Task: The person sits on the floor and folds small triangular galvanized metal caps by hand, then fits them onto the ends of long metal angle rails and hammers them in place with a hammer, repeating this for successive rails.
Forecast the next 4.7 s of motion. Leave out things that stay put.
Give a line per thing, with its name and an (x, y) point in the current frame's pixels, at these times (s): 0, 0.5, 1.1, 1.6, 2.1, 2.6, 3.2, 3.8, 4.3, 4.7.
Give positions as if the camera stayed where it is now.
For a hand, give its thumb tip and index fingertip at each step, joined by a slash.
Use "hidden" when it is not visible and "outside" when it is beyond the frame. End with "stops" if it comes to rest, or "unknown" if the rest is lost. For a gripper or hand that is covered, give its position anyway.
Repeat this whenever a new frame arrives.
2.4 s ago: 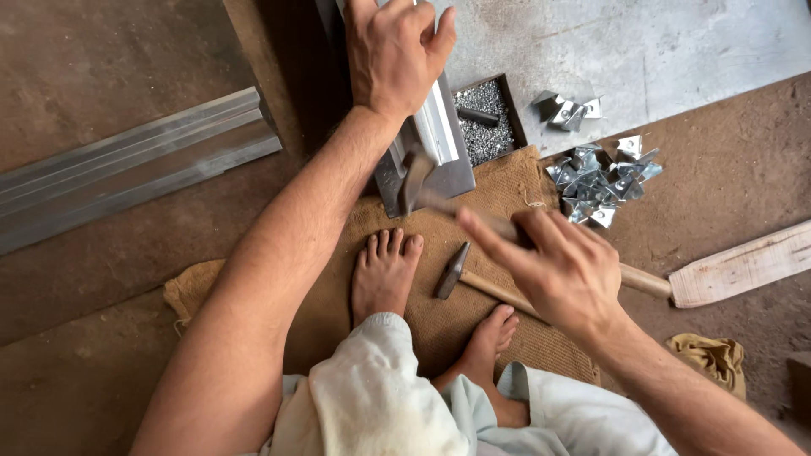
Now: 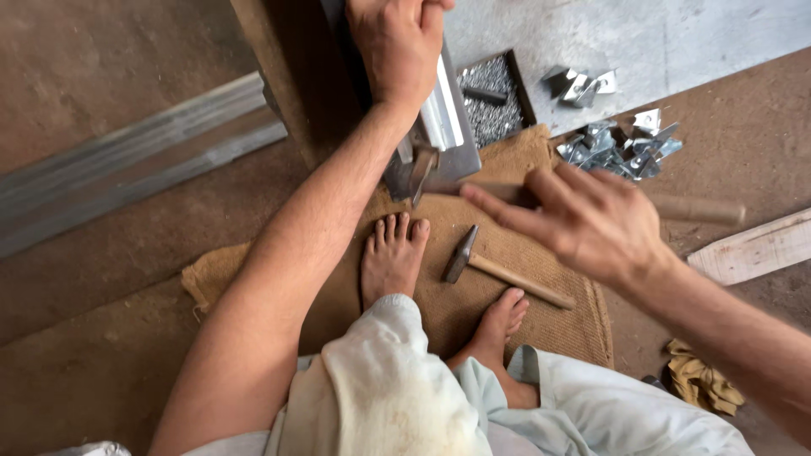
dark-handled hammer: (532, 196) (547, 227) (589, 259) (589, 259) (589, 259) (589, 259) (589, 259) (589, 259) (589, 259) (600, 226)
long galvanized angle rail: hidden outside (332, 115) (286, 120) (286, 120) (286, 120) (265, 140) (276, 140) (266, 133) (263, 140)
small triangular metal cap: (573, 86) (573, 86) (569, 80) (645, 163) (487, 240) (492, 235) (513, 129) (509, 136) (517, 110) (518, 105)
right hand: (534, 203)/(465, 213) (529, 250)/(522, 220) (554, 90)/(559, 55) (612, 173)/(625, 144) (523, 255)/(503, 230) (508, 234)/(494, 210) (533, 131)/(525, 124) (514, 135)/(506, 130) (510, 213)/(514, 202) (559, 245)/(564, 211)

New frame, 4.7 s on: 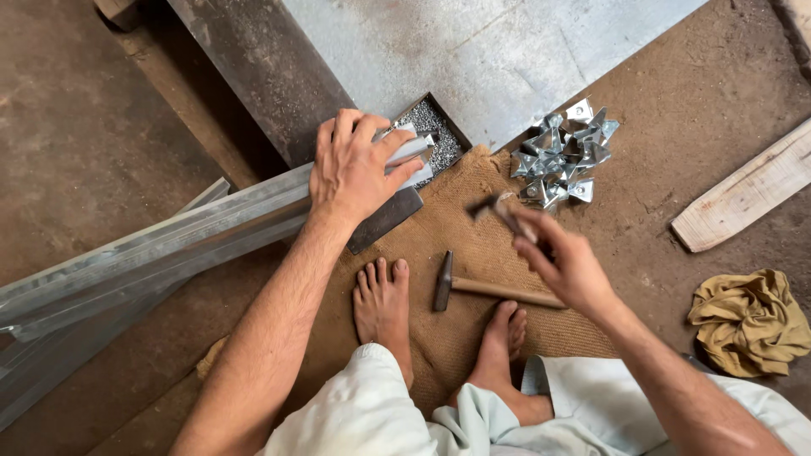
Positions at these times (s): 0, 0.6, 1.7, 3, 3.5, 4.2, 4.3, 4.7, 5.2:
dark-handled hammer: (522, 228) (490, 174) (340, 300) stops
light-handled cross-peen hammer: (488, 289) (488, 289) (488, 289) (488, 289) (488, 289) (488, 289) (488, 289) (477, 290) (447, 278)
long galvanized angle rail: (209, 238) (202, 234) (216, 140) (279, 144) (271, 180) (272, 192) (272, 192) (279, 190) (258, 200)
small triangular metal cap: (427, 142) (426, 142) hidden (372, 244) (348, 267) (341, 267) (344, 264) (357, 242) (347, 244)
left hand: (417, 168)/(408, 136) (418, 167)/(406, 135) (409, 221)/(421, 217) (399, 253)/(340, 192) (376, 274)/(316, 213) (371, 274)/(312, 212) (375, 269)/(314, 209) (390, 247)/(324, 190) (386, 245)/(319, 183)
right hand: (523, 250)/(519, 217) (490, 169)/(493, 135) (465, 221)/(449, 190) (428, 147)/(425, 143) (456, 215)/(454, 211) (375, 247)/(366, 222) (410, 262)/(409, 233) (488, 308)/(495, 292) (462, 320)/(476, 307)

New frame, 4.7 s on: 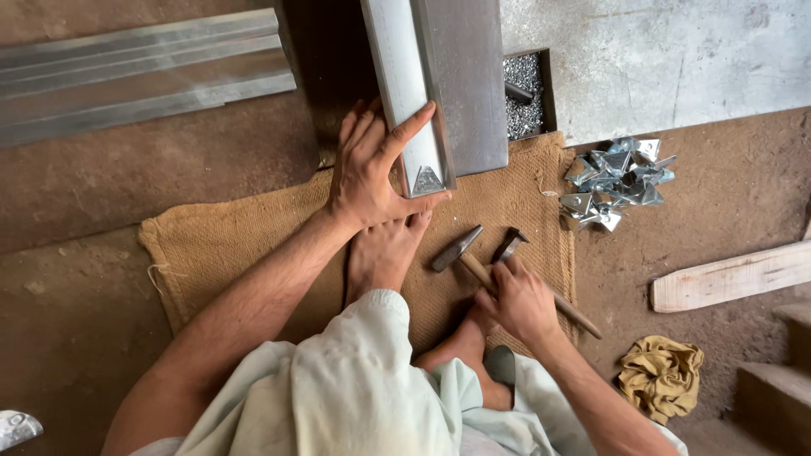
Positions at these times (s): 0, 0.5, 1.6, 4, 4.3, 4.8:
light-handled cross-peen hammer: (482, 274) (503, 258) (560, 252) hidden hidden hidden
long galvanized angle rail: (402, 76) (399, 74) (401, 71) outside stops
left hand: (452, 200)/(430, 104) (463, 199)/(440, 94) (463, 191)/(441, 90) (489, 112)/(508, 45) (483, 117)/(502, 39) (484, 63)/(501, 28)
right hand: (483, 294)/(496, 282) (499, 306)/(512, 298) (534, 303)/(541, 293) unknown

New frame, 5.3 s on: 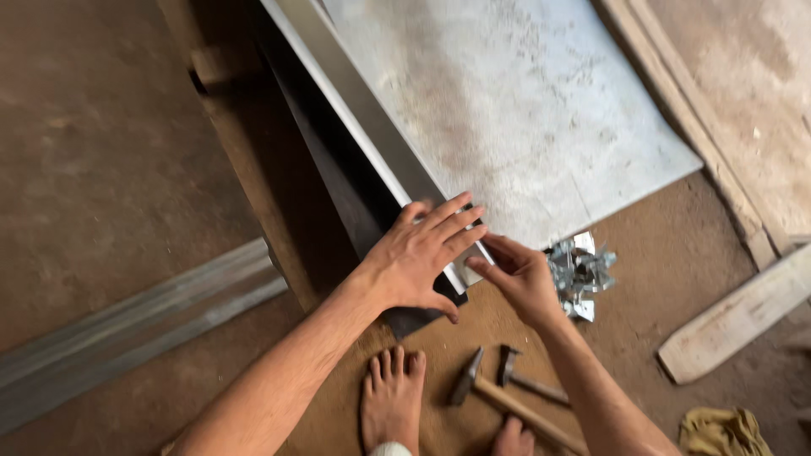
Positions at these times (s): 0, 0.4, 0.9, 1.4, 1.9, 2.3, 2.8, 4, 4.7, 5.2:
dark-handled hammer: (539, 388) (539, 388) (539, 388) (539, 388) (539, 388) (539, 388) (539, 388) (539, 388) (551, 344) (497, 321)
light-handled cross-peen hammer: (509, 403) (509, 403) (524, 414) (549, 366) (534, 342) (708, 422) (522, 337) (518, 411) (493, 398) (493, 398)
long galvanized angle rail: (361, 114) (408, 166) (409, 185) (413, 202) (410, 199) (414, 216) (408, 196) (418, 204) (396, 209) (408, 235)
small triangular metal cap: (473, 269) (464, 305) (460, 305) (459, 305) (458, 306) (456, 307) (457, 309) (468, 305) hidden hidden
left hand: (453, 321)/(476, 226) (474, 330)/(469, 266) (463, 324)/(460, 271) (462, 323)/(459, 270) (460, 325)/(459, 273) (458, 328)/(461, 266) (458, 322)/(463, 264) (475, 320)/(476, 261) (427, 162)/(396, 142) (434, 176)/(418, 189)
right hand: (475, 267)/(479, 239) (482, 312)/(478, 289) (542, 434)/(540, 441) (542, 386)/(542, 389) (538, 377)/(541, 387) (613, 384)/(604, 383) (524, 366)/(531, 377) (517, 421)/(521, 433) (557, 368)/(547, 326) (498, 337)/(488, 293)

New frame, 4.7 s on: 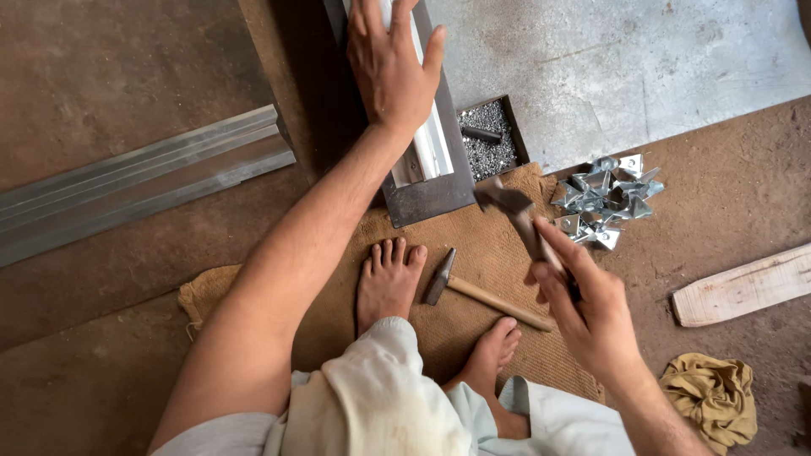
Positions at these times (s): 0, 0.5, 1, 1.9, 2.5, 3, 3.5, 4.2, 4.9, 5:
dark-handled hammer: (545, 251) (493, 219) (499, 211) (491, 239) (533, 277) stops
long galvanized angle rail: (412, 82) (422, 117) (423, 113) outside outside (565, 5) stops
long galvanized angle rail: (142, 184) (142, 184) (142, 184) (142, 184) (142, 184) (254, 145) (245, 156) (222, 184) (208, 192) (226, 188)
small triangular metal cap: hidden hidden hidden hidden hidden (588, 208) (610, 240) (462, 264) (478, 211) (499, 200)
left hand: (451, 19)/outside (458, 40)/(438, 56) (458, 35)/(439, 53) (438, 40)/outside outside (417, 264)/(416, 220) unknown
right hand: (544, 274)/(546, 231) (490, 234)/(490, 186) (482, 227)/(470, 185) (476, 255)/(470, 216) (549, 297)/(560, 284) (575, 199)/(586, 203) (630, 253)/(627, 244) (492, 260)/(457, 248) (488, 233)/(484, 207) (518, 208)/(510, 191)

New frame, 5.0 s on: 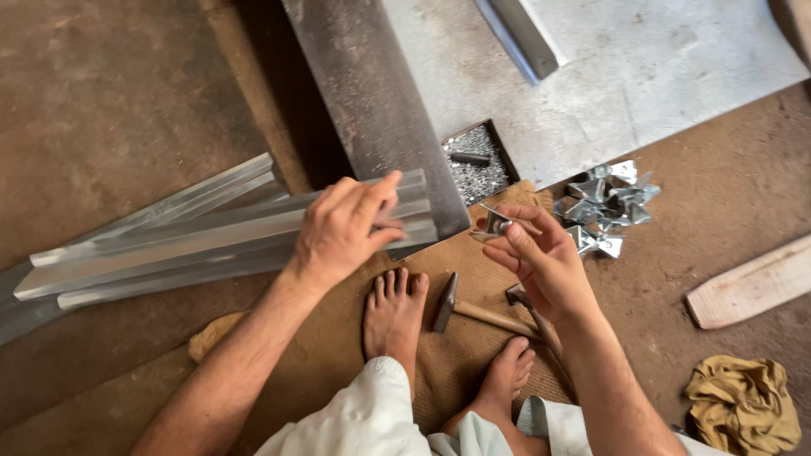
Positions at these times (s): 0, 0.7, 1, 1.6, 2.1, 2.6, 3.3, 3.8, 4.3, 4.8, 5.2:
dark-handled hammer: (535, 317) (535, 317) (535, 317) (549, 277) (581, 298) (577, 290) stops
long galvanized angle rail: (228, 243) (276, 227) (284, 214) (271, 218) (283, 190) (356, 167) (356, 145) (359, 147) (338, 170) (333, 173) (347, 175)
small triangular metal cap: (494, 224) (488, 206) (502, 195) (503, 187) (501, 204) (466, 236) (417, 281) (412, 257) (378, 270) (377, 268) (397, 251)
left hand: (408, 239)/(398, 170) (462, 232)/(467, 167) (485, 216)/(478, 182) (486, 201)/(475, 169) (480, 220)/(477, 189) (428, 308)/(426, 261) (439, 290)/(402, 223) (437, 270)/(399, 200) (405, 287)/(365, 208) (405, 282)/(365, 205) (425, 262)/(383, 194)
right hand: (513, 230)/(504, 214) (494, 203)/(488, 199) (525, 254)/(530, 246) (547, 233)/(555, 211) (560, 279)/(561, 252) (451, 303)/(432, 279) (453, 262)/(447, 254) (469, 175)/(468, 171) (472, 252)/(478, 245) (417, 280)/(426, 241) (499, 343)/(513, 332)

